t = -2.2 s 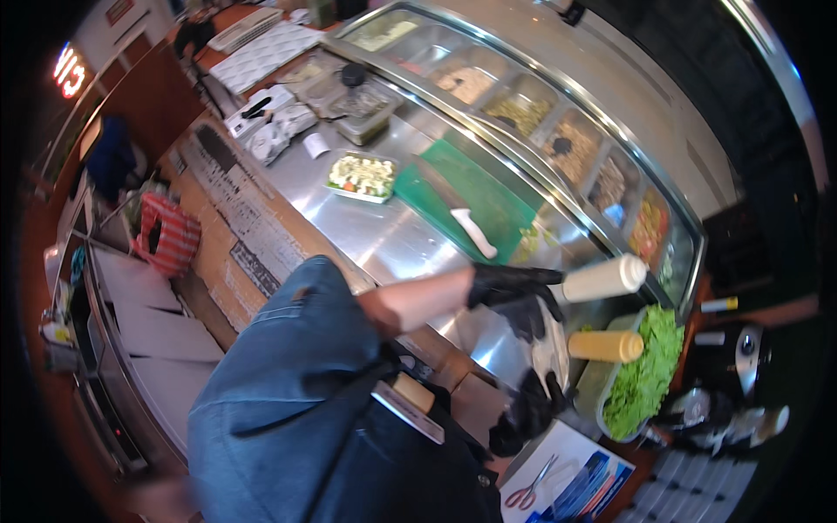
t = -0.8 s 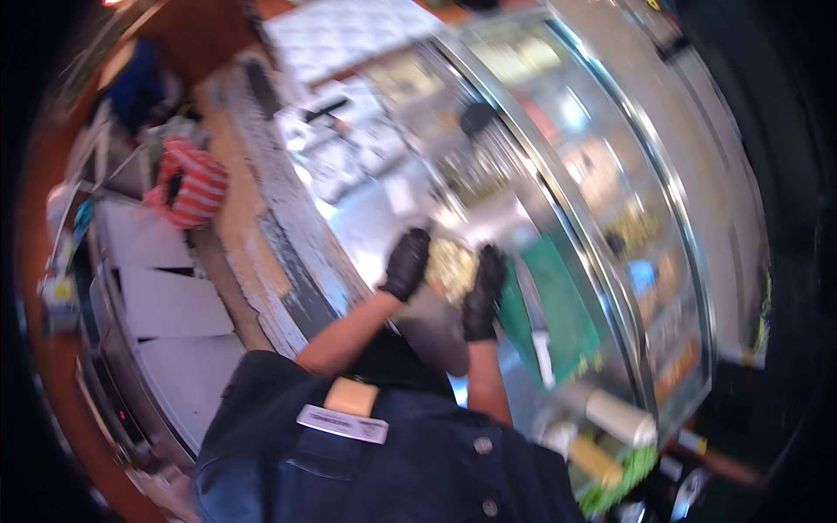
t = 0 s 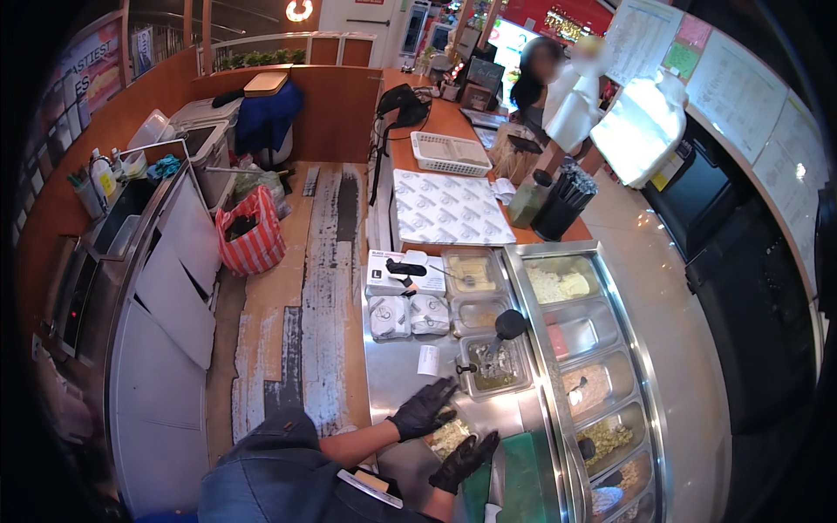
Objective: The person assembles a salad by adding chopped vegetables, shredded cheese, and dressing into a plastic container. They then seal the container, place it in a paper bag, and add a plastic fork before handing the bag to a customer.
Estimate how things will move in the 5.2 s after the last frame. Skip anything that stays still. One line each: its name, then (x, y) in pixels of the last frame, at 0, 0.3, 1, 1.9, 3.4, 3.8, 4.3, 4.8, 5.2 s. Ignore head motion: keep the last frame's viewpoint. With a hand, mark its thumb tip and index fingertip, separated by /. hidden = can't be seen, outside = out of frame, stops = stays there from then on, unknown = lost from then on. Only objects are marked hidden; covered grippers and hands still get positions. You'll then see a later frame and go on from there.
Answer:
clear plastic salad container: (450, 439) (436, 435) (318, 239) (438, 196) (430, 176) stops
left hand: (452, 412)/(451, 386) (425, 407)/(414, 407) (314, 202)/(317, 225) (386, 171)/(387, 175) (335, 260)/(331, 264) (351, 253)/(358, 265) (368, 235)/(361, 266) (360, 233)/(353, 262) (362, 239)/(350, 267)
right hand: (473, 439)/(495, 434) (466, 451)/(469, 454) (355, 227)/(345, 238) (437, 207)/(438, 224) (341, 270)/(363, 251) (334, 260)/(348, 267) (339, 283)/(344, 285) (340, 280)/(351, 283) (350, 286)/(350, 291)

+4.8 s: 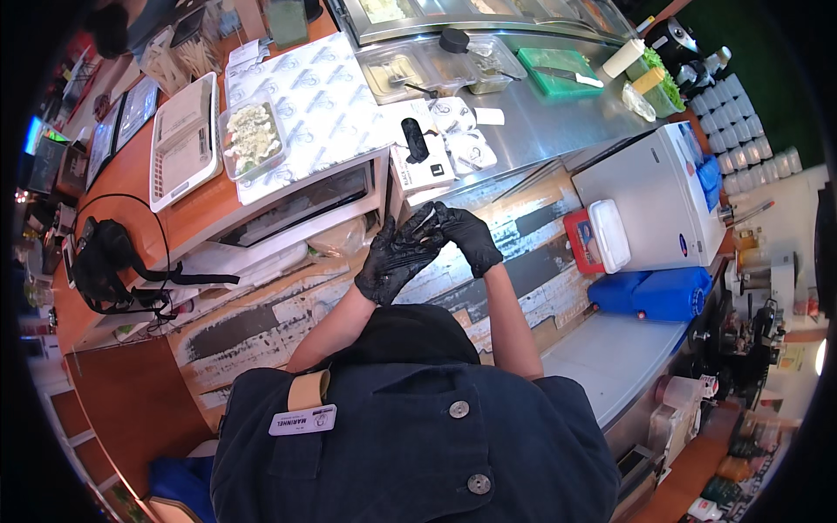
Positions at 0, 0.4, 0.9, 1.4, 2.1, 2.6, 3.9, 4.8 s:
left hand: (391, 212)/(433, 208) (388, 213)/(435, 213) (417, 227)/(446, 224) (436, 239)/(459, 241) (437, 183)/(442, 152) (435, 145)/(427, 137) (210, 388)/(217, 394) (215, 296)/(216, 294)
right hand: (445, 226)/(439, 214) (446, 212)/(444, 214) (449, 213)/(442, 199) (421, 238)/(427, 203) (461, 150)/(459, 139) (411, 159)/(408, 140) (210, 255)/(210, 245) (225, 231)/(200, 208)

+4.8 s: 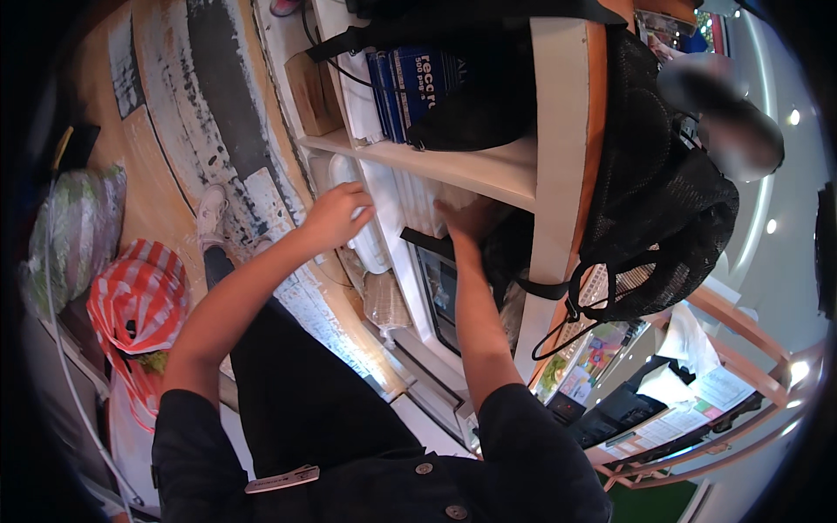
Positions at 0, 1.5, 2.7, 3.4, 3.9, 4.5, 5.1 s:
left hand: (368, 209)/(366, 205) (436, 190)/(434, 187) (440, 173)/(441, 159) (300, 262)/(304, 255) (262, 262)/(264, 254) (202, 209)/(238, 184) unknown
right hand: (441, 206)/(488, 182) (461, 191)/(504, 183) (466, 194)/(500, 182) (526, 169)/(536, 164) (411, 198)/(428, 204) (271, 379)/(255, 325) (214, 455)/(152, 331)

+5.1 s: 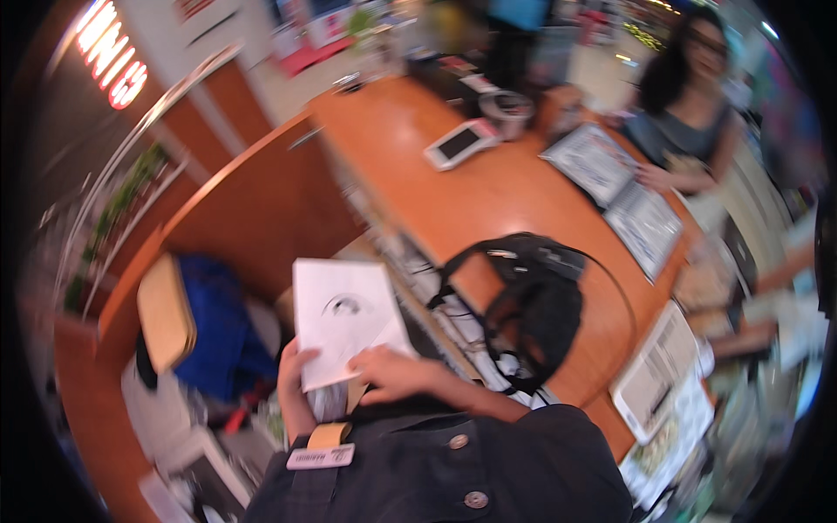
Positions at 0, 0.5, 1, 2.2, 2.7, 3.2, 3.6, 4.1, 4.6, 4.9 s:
white paper bag with logo: (348, 320) (281, 240) (317, 149) (333, 127) (296, 184) (328, 276) (395, 394) (450, 459) (529, 477) (545, 484)
left hand: (314, 352)/(318, 334) (262, 284)/(248, 260) (268, 170)/(274, 162) (295, 124)/(298, 123) (294, 159)/(294, 158) (330, 239)/(342, 243) (375, 387)/(416, 390) (451, 453)/(467, 458) (544, 470)/(535, 475) (546, 471)/(540, 466)
right hand: (366, 397)/(364, 381) (286, 258)/(283, 258) outside (340, 75)/(348, 71) (310, 196)/(309, 201) (345, 292)/(342, 292) (403, 408)/(406, 400) (471, 460)/(469, 458) (549, 487)/(542, 485) (544, 507)/(540, 503)

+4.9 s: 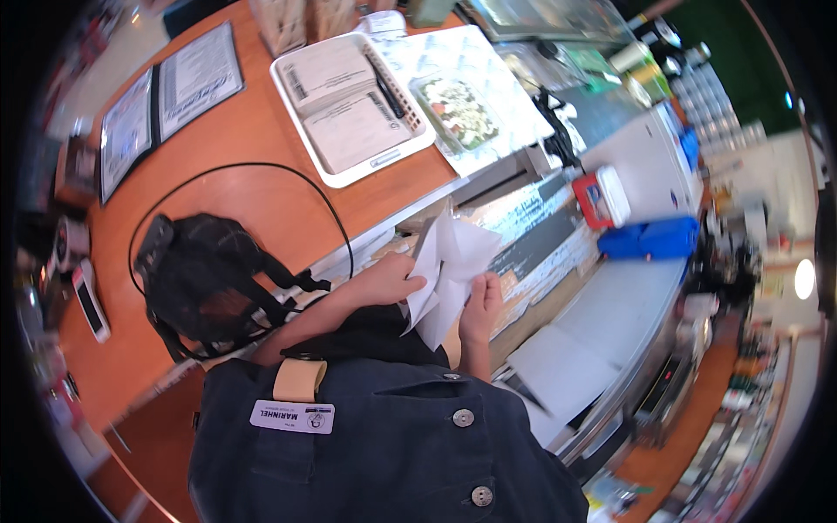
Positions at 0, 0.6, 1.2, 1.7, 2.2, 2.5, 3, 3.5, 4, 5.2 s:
clear plastic salad container: (456, 111) (456, 111) (456, 111) (456, 111) (456, 111) (456, 111) (456, 111) (456, 111) (456, 111) (644, 90)
white paper bag with logo: (447, 275) (526, 219) (484, 241) (463, 259) (451, 247) (433, 270) (426, 285) (398, 298) (412, 282) (653, 161)
left hand: (423, 279)/(418, 278) (543, 238)/(537, 238) (539, 257)/(531, 250) (505, 265)/(501, 255) (423, 306)/(418, 301) (422, 323)/(416, 325) (426, 361)/(419, 363) (426, 391)/(418, 380) (432, 363)/(424, 371) (601, 124)/(577, 143)
right hand: (482, 277)/(474, 280) (557, 251)/(553, 246) (519, 232)/(513, 223) (475, 242)/(467, 233) (482, 238)/(475, 224) (435, 258)/(428, 248) (372, 292)/(355, 293) (362, 295)/(346, 294) (384, 302)/(364, 299) (642, 82)/(627, 69)

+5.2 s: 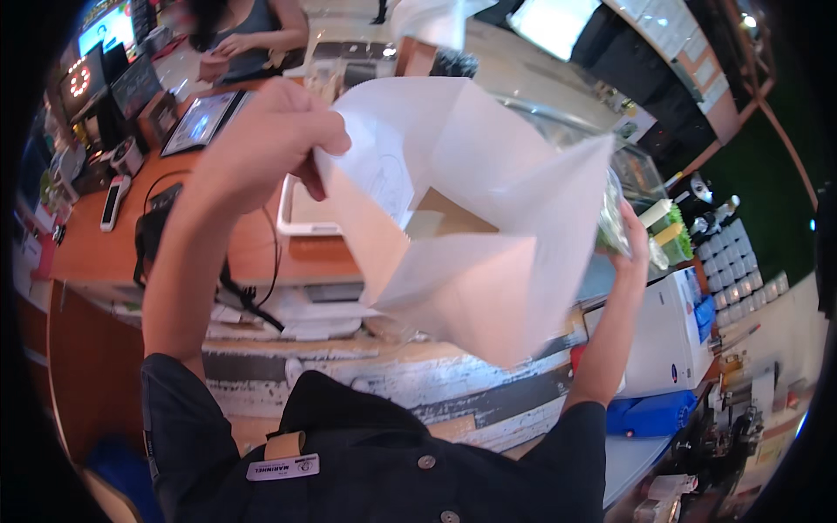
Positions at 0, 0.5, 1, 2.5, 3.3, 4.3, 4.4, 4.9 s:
clear plastic salad container: (613, 216) (588, 149) (481, 86) hidden hidden hidden hidden hidden
white paper bag with logo: (464, 216) (468, 169) (454, 196) (457, 176) stops
disposable fork: hidden hidden hidden hidden (418, 12) (351, 118) (321, 123) (298, 117)
brown printed napkin: hidden hidden hidden hidden hidden (311, 138) (297, 147) (285, 135)
left hand: (339, 150)/(334, 171) (453, 114)/(450, 94) (442, 108)/(435, 111) (345, 14)/(342, 13) (361, 150)/(352, 149) (288, 134)/(299, 127) (263, 149)/(282, 131) (260, 136)/(283, 115)
right hand: (606, 203)/(595, 193) (617, 155)/(605, 141) (514, 93)/(512, 82) (416, 18)/(425, 40) (439, 21)/(443, 30) (366, 153)/(361, 139) (334, 153)/(334, 131) (319, 145)/(315, 126)

